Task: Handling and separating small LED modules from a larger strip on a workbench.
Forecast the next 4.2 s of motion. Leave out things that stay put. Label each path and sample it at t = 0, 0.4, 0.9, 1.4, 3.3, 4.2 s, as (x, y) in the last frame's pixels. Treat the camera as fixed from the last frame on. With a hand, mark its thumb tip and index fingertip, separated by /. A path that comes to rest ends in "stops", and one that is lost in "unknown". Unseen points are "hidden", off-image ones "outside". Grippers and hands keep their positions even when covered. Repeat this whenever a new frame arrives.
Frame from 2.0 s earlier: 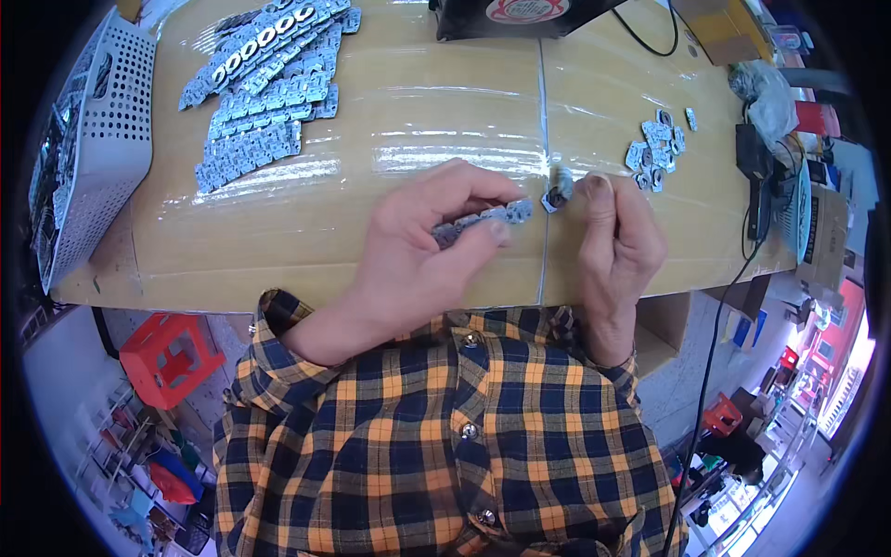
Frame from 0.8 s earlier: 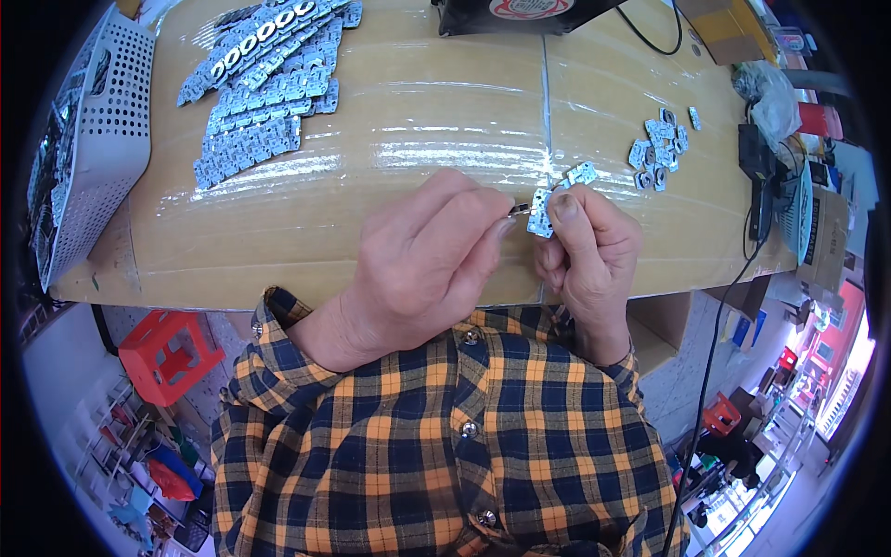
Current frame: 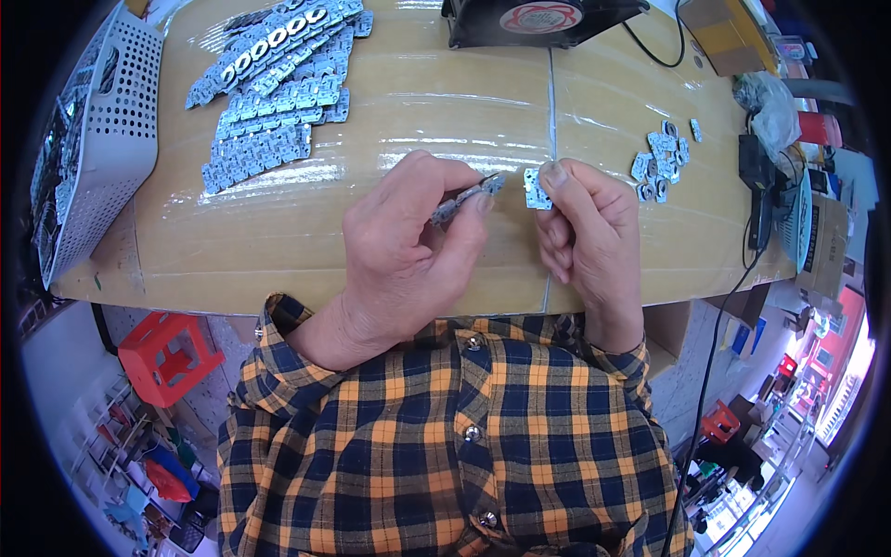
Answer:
short LED module strip: (466, 198) (460, 183) (451, 115) (453, 119) (501, 222) (492, 213)
single LED module: (537, 188) (532, 136) (525, 117) (525, 113) (614, 174) (614, 174)
left hand: (475, 199)/(476, 188) (467, 185)/(465, 175) (461, 114)/(456, 100) (465, 120)/(459, 108) (519, 240)/(519, 233) (488, 220)/(510, 195)
right hand: (551, 169)/(547, 215) (551, 115)/(543, 168) (541, 102)/(535, 146) (543, 100)/(537, 143) (557, 224)/(543, 247) (547, 192)/(540, 233)

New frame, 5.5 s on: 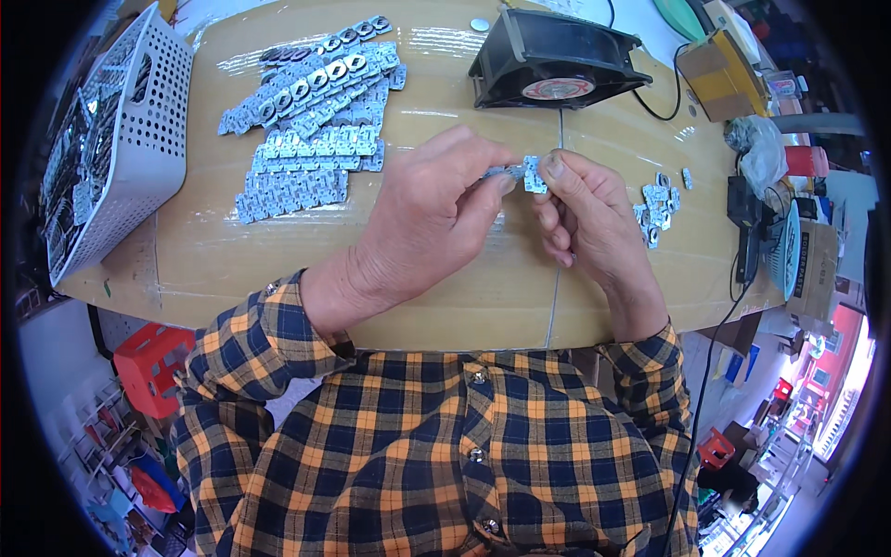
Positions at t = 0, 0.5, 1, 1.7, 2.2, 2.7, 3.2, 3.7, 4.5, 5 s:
short LED module strip: (501, 173) (487, 162) (512, 174) (515, 188) (499, 150) (491, 144) (504, 165) (516, 178) (511, 180) (515, 165)
coin cell battery: hidden hidden (606, 183) hidden hidden hidden hidden (553, 159) hidden hidden
single LED module: (535, 174) (527, 174) (602, 202) hidden hidden hidden hidden hidden hidden hidden
single LED module: hidden hidden hidden hidden (533, 163) (526, 165) (552, 167) hidden hidden hidden
left hand: (500, 182)/(511, 161) (489, 177)/(499, 158) (513, 186)/(523, 175) (516, 196)/(524, 177) (504, 166)/(512, 157) (493, 163)/(499, 149) (502, 182)/(512, 169) (510, 180)/(515, 166) (510, 177)/(511, 173) (509, 180)/(501, 165)
right hand: (550, 156)/(542, 197) (540, 153)/(536, 196) (611, 185)/(608, 211) (555, 189)/(547, 218) (550, 142)/(538, 185) (539, 148)/(529, 185) (566, 143)/(557, 181) (545, 166)/(537, 203) (536, 168)/(526, 205) (543, 151)/(526, 193)

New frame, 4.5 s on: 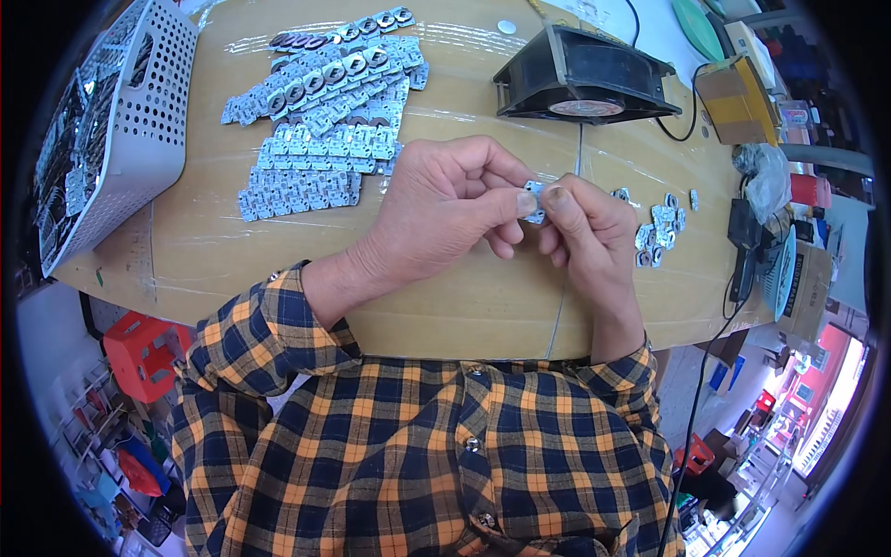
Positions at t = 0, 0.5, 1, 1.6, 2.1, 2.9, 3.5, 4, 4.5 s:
short LED module strip: (535, 202) (540, 188) (583, 183) (609, 168) (631, 155) stops
long LED module strip: (298, 196) (298, 196) (298, 196) (377, 220) (500, 218) (516, 267) (507, 239) (497, 234) (501, 242)
coin cell battery: hidden hidden hidden (618, 158) (541, 234) (596, 164) (580, 228) (568, 239) hidden
left hand: (529, 194)/(529, 189) (528, 197)/(520, 180) (477, 224)/(469, 208) (381, 226)/(384, 191) (499, 237)/(488, 216) (493, 280)/(517, 270) (527, 246)/(530, 230) (515, 245)/(518, 232) (522, 235)/(520, 231)
right hand: (556, 187)/(540, 221) (564, 169)/(543, 209) (609, 168)/(609, 203) (603, 176)/(605, 185) (557, 222)/(537, 257) (607, 165)/(580, 178) (591, 216)/(578, 257) (578, 227)/(568, 260) (558, 208)/(548, 253)

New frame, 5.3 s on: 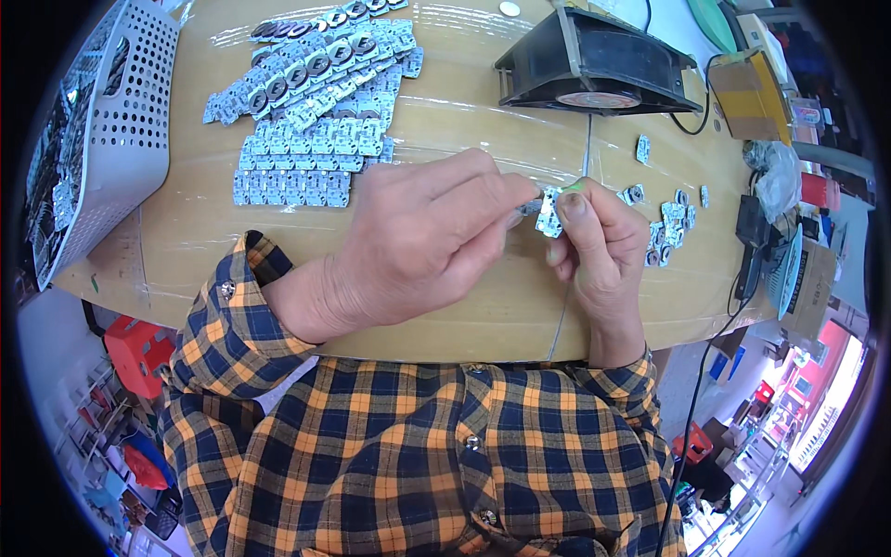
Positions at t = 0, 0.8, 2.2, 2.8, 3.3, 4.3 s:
long LED module strip: (523, 209) (492, 205) (499, 221) (485, 208) stops
single LED module: (550, 212) (563, 202) (492, 263) stops
single LED module: hidden hidden hidden (565, 208) (551, 208) (545, 208)
left hand: (490, 210)/(527, 189) (506, 213)/(516, 194) (518, 226)/(521, 205) (518, 216)/(526, 191) (503, 210)/(525, 193) (503, 212)/(519, 193)
right hand: (569, 191)/(553, 228) (583, 184)/(581, 214) (559, 215)/(551, 240) (585, 184)/(570, 223) (567, 190)/(558, 226) (563, 187)/(554, 225)

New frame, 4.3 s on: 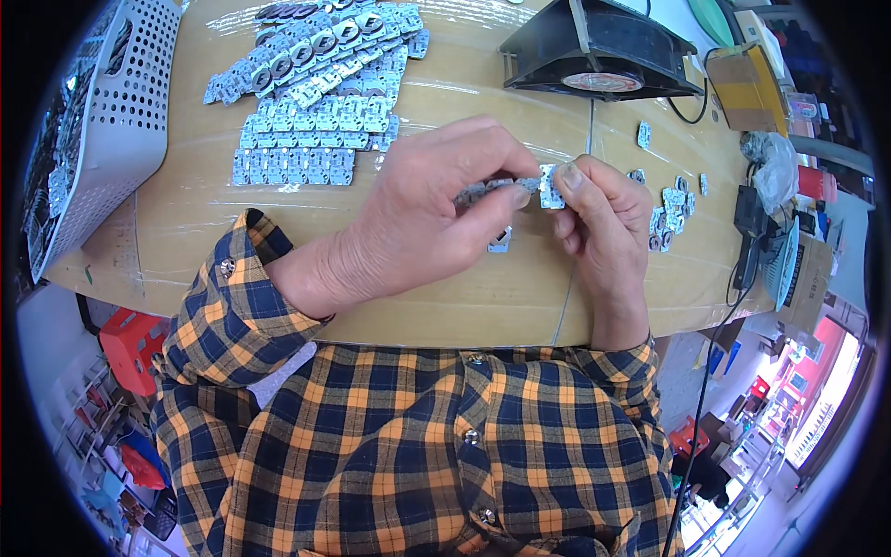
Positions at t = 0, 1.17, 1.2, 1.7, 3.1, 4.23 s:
long LED module strip: (494, 189) (512, 200) (514, 201) (507, 180) (481, 144) (495, 174)
single LED module: (551, 187) hidden hidden (518, 216) stops
single LED module: hidden hidden hidden (563, 181) (546, 202) (546, 202)
left hand: (509, 191)/(525, 171) (530, 201)/(532, 187) (529, 203)/(530, 192) (517, 188)/(527, 170) (494, 150)/(501, 141) (509, 177)/(515, 169)
right hand: (567, 167)/(559, 205) (566, 183)/(554, 219) (567, 181)/(556, 219) (584, 164)/(568, 204) (601, 161)/(595, 188) (588, 184)/(571, 191)

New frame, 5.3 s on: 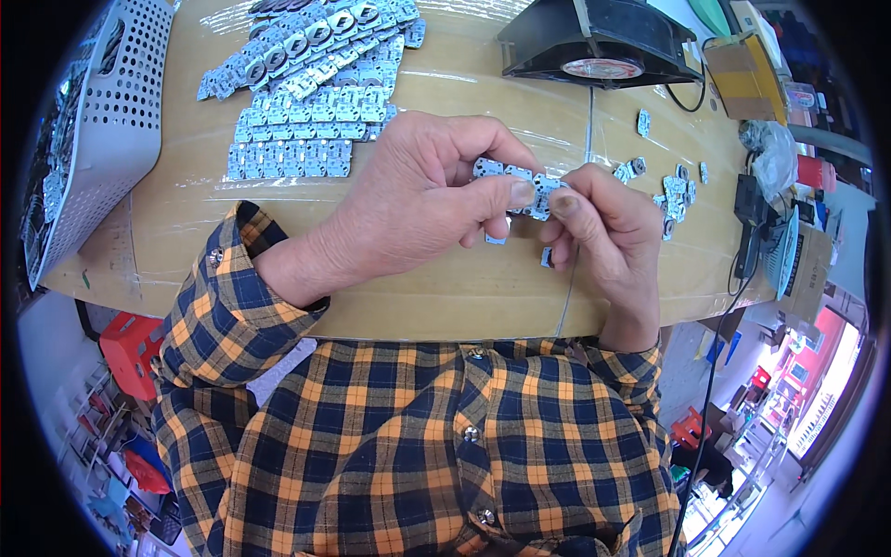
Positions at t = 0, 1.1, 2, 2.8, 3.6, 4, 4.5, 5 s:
long LED module strip: (518, 187) (518, 164) (533, 175) (527, 167) (533, 173) (537, 174) (537, 187) (555, 194)
single LED module: hidden (554, 176) (532, 226) (532, 226) (532, 226) (532, 226) (532, 226) hidden
single LED module: hidden hidden hidden (561, 172) (557, 179) (555, 189) (535, 255) (535, 255)
left hand: (525, 189)/(534, 175) (512, 173)/(530, 152) (515, 173)/(528, 158) (521, 169)/(532, 160) (518, 178)/(531, 158) (526, 175)/(530, 158) (531, 192)/(535, 185) (544, 184)/(546, 186)
right hand: (557, 190)/(551, 208) (567, 161)/(560, 200) (574, 177)/(566, 196) (582, 157)/(570, 203) (577, 158)/(571, 201) (577, 172)/(572, 201) (589, 168)/(576, 201) (577, 169)/(563, 219)

